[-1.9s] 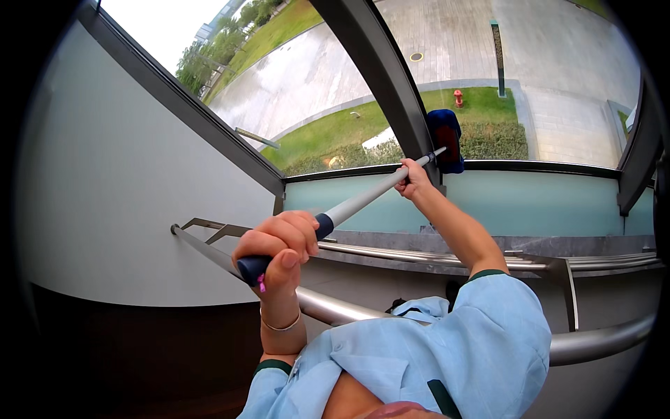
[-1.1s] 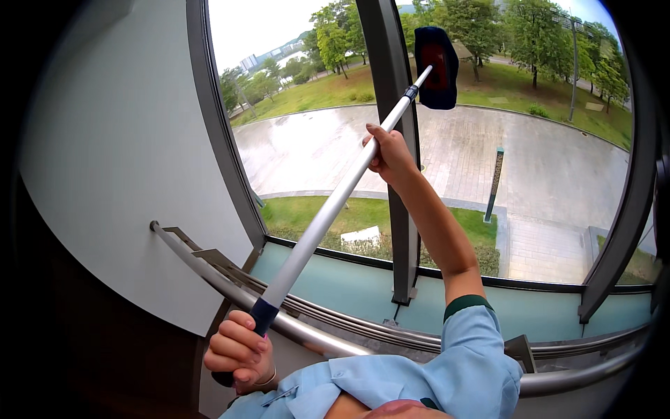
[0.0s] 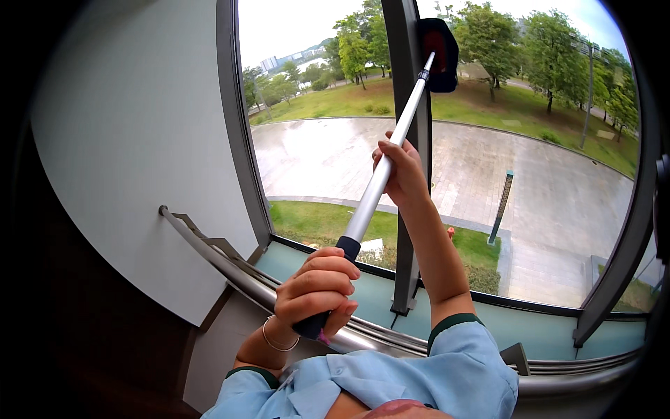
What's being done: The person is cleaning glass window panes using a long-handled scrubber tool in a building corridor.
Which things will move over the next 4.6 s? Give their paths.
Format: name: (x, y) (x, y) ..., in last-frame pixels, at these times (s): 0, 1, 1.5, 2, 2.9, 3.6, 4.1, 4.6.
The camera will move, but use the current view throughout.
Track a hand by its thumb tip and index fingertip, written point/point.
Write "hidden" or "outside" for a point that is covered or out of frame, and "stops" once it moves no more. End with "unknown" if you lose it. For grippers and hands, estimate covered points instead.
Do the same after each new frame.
long-handled window scrubber with blue pad: (394, 147) (444, 81) (467, 85) (477, 94) (571, 115) (555, 137) (526, 151) (538, 165)
left hand: (360, 304)/(347, 301) (434, 200)/(439, 195) (463, 164)/(463, 136) (501, 111)/(492, 101) (575, 150)/(562, 120) (570, 165)/(563, 162) (537, 187)/(543, 168) (557, 201)/(545, 196)
right hand: (383, 143)/(384, 133) (421, 114)/(418, 114) (486, 163)/(481, 171) (485, 195)/(487, 188) (551, 233)/(558, 223) (557, 278)/(570, 247) (547, 305)/(554, 296) (545, 336)/(549, 324)

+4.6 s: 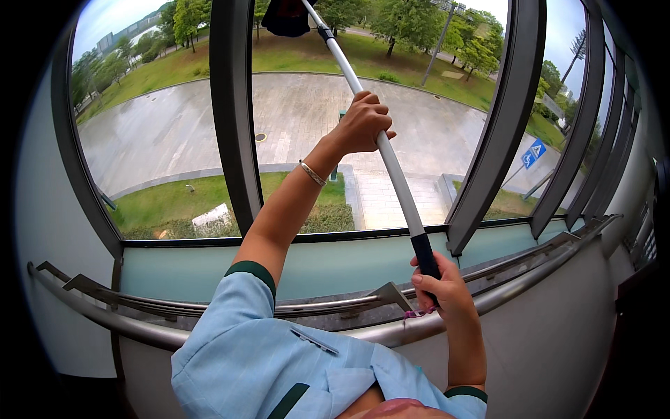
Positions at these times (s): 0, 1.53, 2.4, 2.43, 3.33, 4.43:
long-handled window scrubber with blue pad: (364, 103) (363, 140) (316, 208) (317, 214) (391, 154) (472, 103)
left hand: (392, 136)/(377, 133) (396, 127)/(376, 136) (328, 209)/(324, 211) (326, 214)/(323, 215) (418, 130)/(407, 132) (441, 88)/(436, 81)
right hand: (415, 278)/(415, 263) (593, 258)/(558, 275) (314, 201)/(321, 200) (311, 210)/(317, 208) outside/(494, 394) (598, 232)/(589, 233)

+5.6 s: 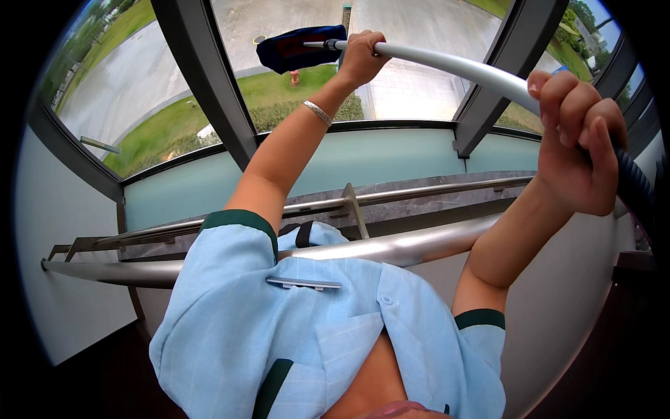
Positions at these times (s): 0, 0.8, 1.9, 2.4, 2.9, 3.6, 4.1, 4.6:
long-handled window scrubber with blue pad: (403, 52) (353, 100) (394, 13) outside outside (404, 96) (465, 18) (521, 0)
left hand: (391, 55)/(384, 51) (347, 98)/(344, 97) outside/(416, 1) outside outside (429, 82)/(414, 87) outside outside
right hand: (595, 138)/(584, 141) (348, 98)/(356, 96) (429, 370)/(475, 362) (399, 21)/(424, 16) (626, 261)/(613, 215) (474, 306)/(486, 273) (504, 317)/(529, 283) (611, 234)/(605, 209)

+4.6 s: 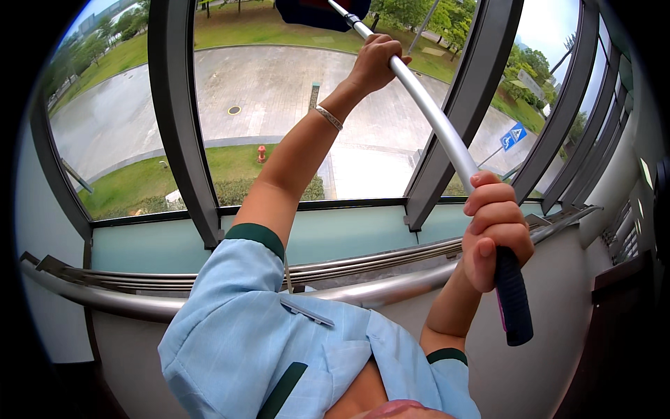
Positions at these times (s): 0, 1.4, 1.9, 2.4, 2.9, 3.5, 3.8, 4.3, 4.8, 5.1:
long-handled window scrubber with blue pad: (403, 73) (371, 169) (351, 189) (437, 168) (457, 28) (489, 53) (512, 92) (514, 127) (459, 130) (441, 132)
left hand: (410, 60)/(397, 58) (362, 171)/(358, 171) (342, 194)/(340, 191) (437, 151)/(435, 149) (447, 24)/(443, 4) (468, 43)/(464, 37) (497, 85)/(486, 78) (495, 119)/(484, 116) (438, 128)/(429, 130) (425, 133)/(417, 135)
right hand: (482, 254)/(483, 236) (401, 167)/(407, 173) (368, 187)/(373, 187) (526, 307)/(531, 287) (474, 109)/(486, 109) (540, 129)/(538, 133) (586, 183)/(580, 184) (598, 193)/(591, 199) (524, 111)/(521, 122) (495, 107)/(497, 119)

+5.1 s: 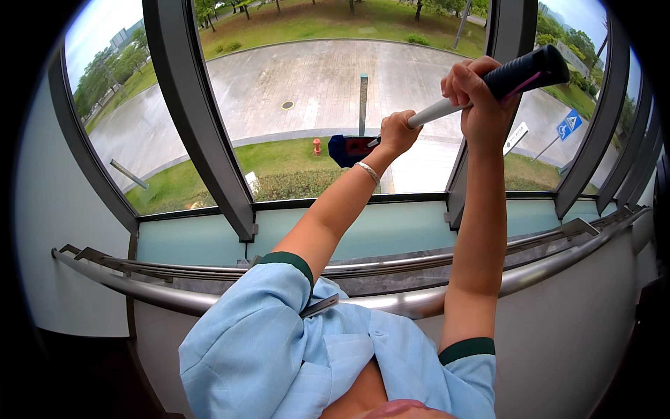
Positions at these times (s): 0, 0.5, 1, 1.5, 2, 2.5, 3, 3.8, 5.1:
long-handled window scrubber with blue pad: (421, 117) (407, 140) (380, 159) (482, 174) (557, 183) (538, 160) (535, 175) (514, 40) (556, 80)
left hand: (422, 120)/(415, 124) (409, 151)/(401, 149) (392, 163)/(388, 157) (481, 177)/(481, 167) (534, 193)/(545, 183) (520, 145)/(520, 146) (524, 169)/(524, 167) (487, 22)/(489, 21) (530, 56)/(525, 54)
right hand: (453, 65)/(463, 84) (410, 117)/(414, 119) (368, 158)/(379, 155) (639, 274)/(617, 241) (600, 364)/(607, 347) (585, 312)/(597, 288) (567, 356)/(571, 340) (531, 154)/(546, 157) (578, 187)/(589, 196)

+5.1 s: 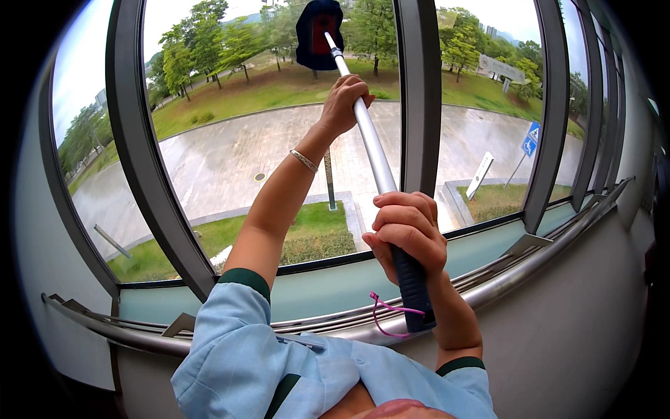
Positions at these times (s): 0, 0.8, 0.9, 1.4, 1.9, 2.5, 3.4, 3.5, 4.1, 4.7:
long-handled window scrubber with blue pad: (362, 115) (410, 159) (403, 167) (435, 185) (494, 69) (490, 75) (475, 53) (476, 53) (524, 126) (459, 197)
left hand: (372, 96)/(363, 97) (421, 159)/(405, 152) (421, 161)/(406, 159) (448, 156)/(436, 162) (477, 56)/(471, 41) (480, 85)/(479, 71) (459, 68)/(468, 51) (462, 70)/(470, 54) (511, 130)/(505, 123) (459, 200)/(453, 201)
right hand: (366, 232)/(384, 237) (422, 251)/(437, 264) (402, 258)/(425, 269) (442, 355)/(478, 335) (512, 167)/(530, 165) (503, 137)/(514, 135) (476, 78)/(485, 81) (479, 83)/(488, 87) (570, 137)/(567, 142) (477, 190)/(480, 190)

